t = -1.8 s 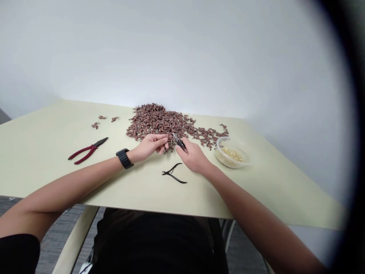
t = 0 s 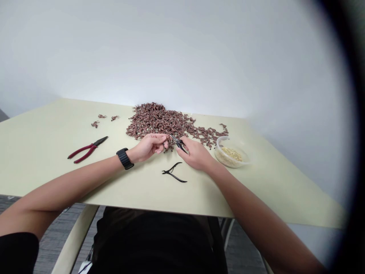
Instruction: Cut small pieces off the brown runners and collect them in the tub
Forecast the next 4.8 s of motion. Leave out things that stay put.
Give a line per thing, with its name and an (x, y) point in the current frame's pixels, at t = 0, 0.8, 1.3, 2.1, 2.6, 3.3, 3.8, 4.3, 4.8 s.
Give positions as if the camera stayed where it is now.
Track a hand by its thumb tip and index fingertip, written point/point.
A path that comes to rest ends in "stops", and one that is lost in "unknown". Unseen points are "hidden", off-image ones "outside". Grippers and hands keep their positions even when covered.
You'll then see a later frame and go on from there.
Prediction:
black-handled cutting pliers with silver jaws: (179, 143) (176, 143) (179, 142) (178, 145) (173, 144) (176, 143) (175, 142) (179, 145) (174, 151)
small brown runner piece: (169, 137) (169, 138) (167, 137) (167, 138) (167, 139) (168, 138) (168, 138) (166, 138) (163, 144)
left hand: (167, 138)/(168, 141) (170, 141)/(173, 144) (168, 139)/(171, 139) (168, 139)/(169, 139) (169, 141)/(166, 139) (168, 138)/(167, 138) (169, 139)/(167, 137) (165, 138)/(170, 142) (163, 143)/(163, 148)
right hand: (178, 148)/(183, 149) (176, 147)/(180, 151) (177, 144)/(181, 148) (177, 149)/(181, 150) (173, 147)/(172, 153) (175, 148)/(179, 152) (176, 145)/(178, 152) (179, 150)/(184, 150) (175, 158)/(180, 156)

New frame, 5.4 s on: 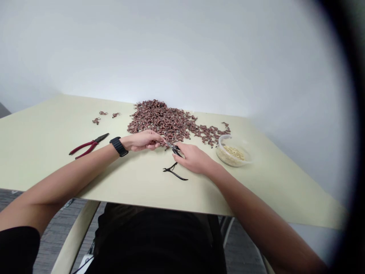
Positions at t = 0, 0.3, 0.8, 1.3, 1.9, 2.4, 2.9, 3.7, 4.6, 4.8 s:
black-handled cutting pliers with silver jaws: (176, 149) (176, 144) (175, 148) (179, 141) (178, 142) (176, 145) (178, 140) (174, 142) (177, 141) (177, 141)
left hand: (164, 140)/(165, 145) (169, 139)/(168, 140) (164, 141)/(163, 140) (170, 138)/(168, 137) (170, 138)/(168, 137) (163, 142)/(166, 137) (170, 138)/(168, 136) (170, 141)/(167, 137) (171, 138)/(167, 139) (172, 139)/(167, 139)
right hand: (176, 155)/(180, 155) (176, 149)/(181, 152) (173, 146)/(173, 153) (178, 147)/(184, 148) (178, 148)/(183, 149) (176, 142)/(174, 153) (178, 146)/(182, 146) (173, 145)/(174, 152) (176, 148)/(179, 147) (176, 147)/(180, 148)

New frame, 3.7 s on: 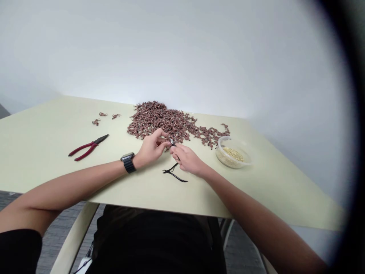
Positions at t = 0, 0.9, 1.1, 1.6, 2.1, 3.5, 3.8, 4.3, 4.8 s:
black-handled cutting pliers with silver jaws: (173, 144) (176, 143) (176, 143) (174, 148) (179, 141) (177, 138) (176, 143) (176, 143) (174, 147)
right hand: (172, 147)/(173, 153) (176, 150)/(179, 149) (176, 149)/(180, 150) (174, 144)/(172, 152) (176, 145)/(181, 148) (177, 141)/(177, 147) (175, 149)/(179, 148) (176, 149)/(179, 148) (174, 143)/(173, 152)

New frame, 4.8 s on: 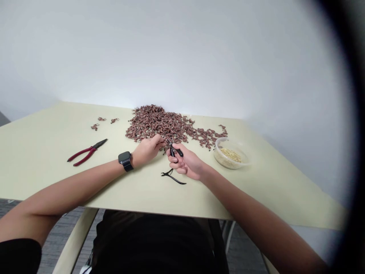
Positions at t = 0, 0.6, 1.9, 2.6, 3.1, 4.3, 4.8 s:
black-handled cutting pliers with silver jaws: (172, 150) (176, 146) (174, 147) (177, 143) (176, 147) (179, 144) (176, 147)
left hand: (164, 144)/(161, 145) (167, 140)/(165, 142) (170, 143)/(165, 153) stops
right hand: (172, 146)/(171, 155) (175, 151)/(179, 151) (172, 150)/(177, 155) (173, 148)/(179, 151) (175, 152)/(180, 152) stops

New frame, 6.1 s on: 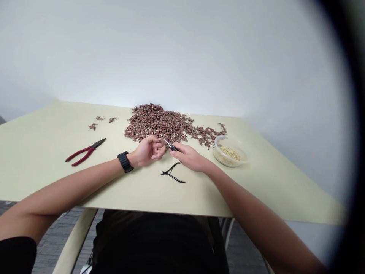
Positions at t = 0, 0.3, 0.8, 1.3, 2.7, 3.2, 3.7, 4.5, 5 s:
left hand: (160, 140)/(155, 146) (160, 140)/(155, 146) (159, 140)/(154, 146) (162, 138)/(162, 145) (166, 138)/(168, 150) (167, 141)/(170, 144) (167, 143)/(168, 131) (166, 141)/(169, 134) (166, 141)/(170, 136)

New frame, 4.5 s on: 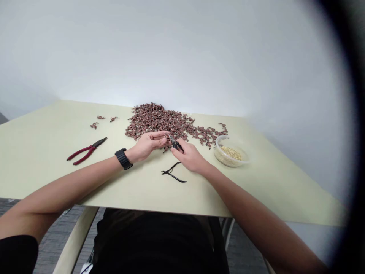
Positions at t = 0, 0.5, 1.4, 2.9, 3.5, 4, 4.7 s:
black-handled cutting pliers with silver jaws: (175, 144) (174, 145) (175, 140) (175, 150) (174, 146) (171, 150) (175, 145)
right hand: (173, 149)/(176, 150) (173, 151)/(179, 153) (174, 144)/(176, 150) (172, 145)/(173, 154) (172, 151)/(176, 153) (170, 147)/(170, 155) (173, 151)/(178, 152)

